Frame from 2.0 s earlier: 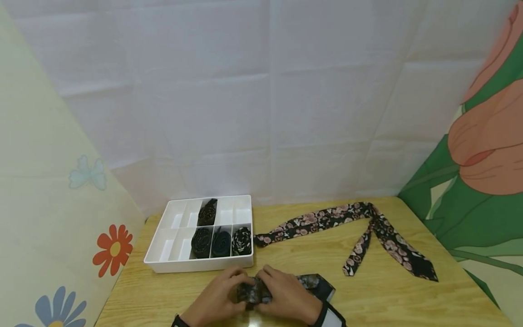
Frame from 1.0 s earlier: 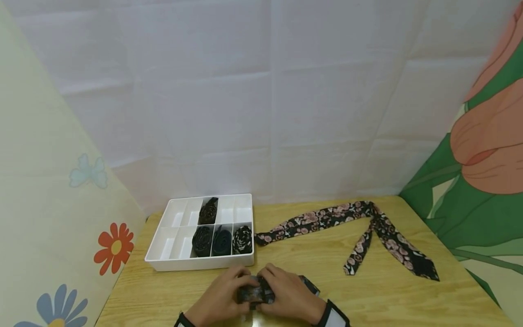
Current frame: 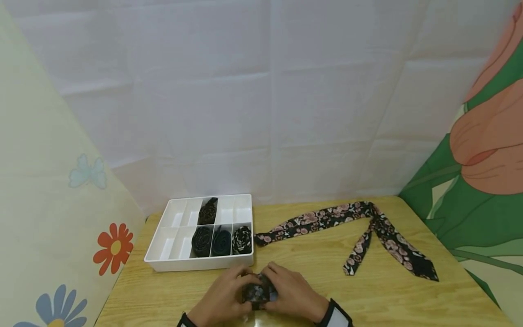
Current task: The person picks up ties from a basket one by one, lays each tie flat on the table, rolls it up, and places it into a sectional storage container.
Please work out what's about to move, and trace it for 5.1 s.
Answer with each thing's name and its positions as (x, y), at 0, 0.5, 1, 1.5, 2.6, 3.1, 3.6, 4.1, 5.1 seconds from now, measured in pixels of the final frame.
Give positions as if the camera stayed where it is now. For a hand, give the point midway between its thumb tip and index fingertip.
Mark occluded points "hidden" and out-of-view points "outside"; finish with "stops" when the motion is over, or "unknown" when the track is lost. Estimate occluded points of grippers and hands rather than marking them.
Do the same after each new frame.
dark gray patterned tie: (258, 292) (259, 292) (259, 291) (261, 291) (263, 293) (259, 291) (245, 275) (234, 251) (220, 206)
left hand: (270, 295) (270, 293) (272, 295) (270, 295) (273, 281) (271, 282) (260, 275) (249, 251) (232, 205)
right hand: (271, 295) (271, 295) (272, 295) (272, 294) (275, 293) (268, 289) (275, 260) (262, 240) (262, 236)

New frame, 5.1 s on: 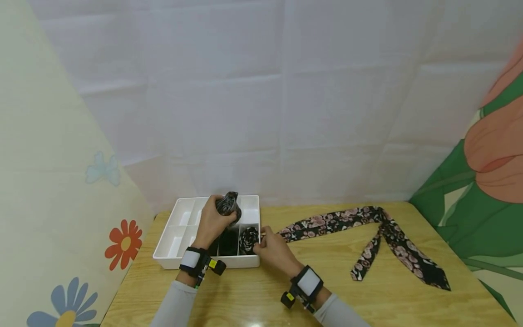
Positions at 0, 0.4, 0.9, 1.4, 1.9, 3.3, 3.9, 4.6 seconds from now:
left hand: (240, 206) (241, 201) (243, 200) (243, 203) (243, 205) (245, 207) (245, 213) (258, 222)
right hand: (269, 238) (269, 238) (268, 238) (268, 238) (269, 238) (269, 238) (269, 237) (293, 238)

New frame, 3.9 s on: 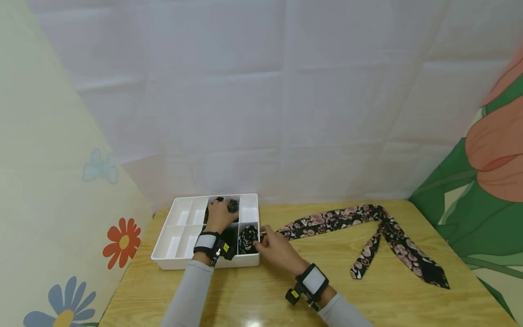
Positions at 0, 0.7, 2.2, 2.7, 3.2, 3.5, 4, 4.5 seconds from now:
black tie with pink flowers: (351, 215) (351, 215) (340, 226) (318, 236) (308, 249) (304, 260) (301, 262) (301, 263)
left hand: (244, 211) (257, 220) (270, 285) (240, 277) (214, 276) (206, 274) (201, 275) (195, 274)
right hand: (269, 236) (293, 237) (295, 268) (365, 253) (392, 258) (393, 255) (398, 247) (407, 258)

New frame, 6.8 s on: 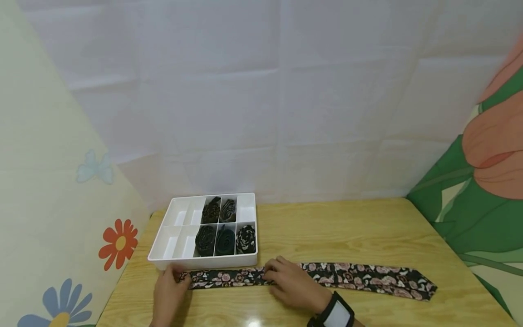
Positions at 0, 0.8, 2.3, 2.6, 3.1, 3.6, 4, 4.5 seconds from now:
left hand: (194, 277) (208, 276) (236, 284) (239, 285) (244, 282) (245, 280) (248, 284) (250, 289)
right hand: (274, 284) (260, 286) (246, 287) (248, 289) (251, 287) (250, 282) (251, 283) (252, 288)

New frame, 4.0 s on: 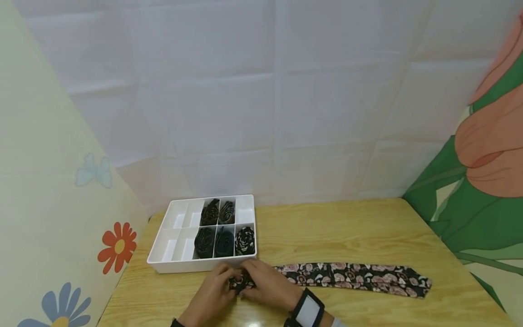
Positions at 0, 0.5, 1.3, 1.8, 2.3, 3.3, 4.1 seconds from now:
black tie with pink flowers: (315, 275) (315, 278) (315, 278) (313, 279) (310, 279) (310, 277) (256, 284)
left hand: (248, 285) (250, 290) (255, 292) (257, 291) (261, 290) stops
right hand: (250, 284) (252, 289) (259, 291) (259, 290) (261, 287) (266, 288) (266, 287)

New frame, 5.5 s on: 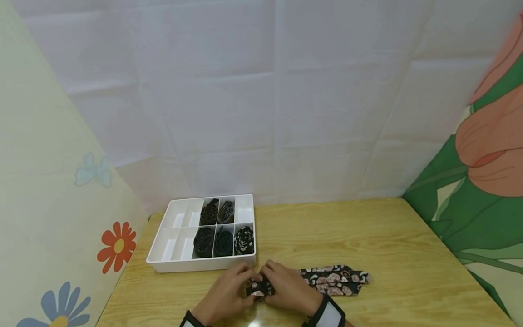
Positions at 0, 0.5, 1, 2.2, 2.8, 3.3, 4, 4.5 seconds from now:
left hand: (268, 291) (267, 289) (269, 289) (272, 288) (273, 288) (274, 288) (278, 290) (280, 290)

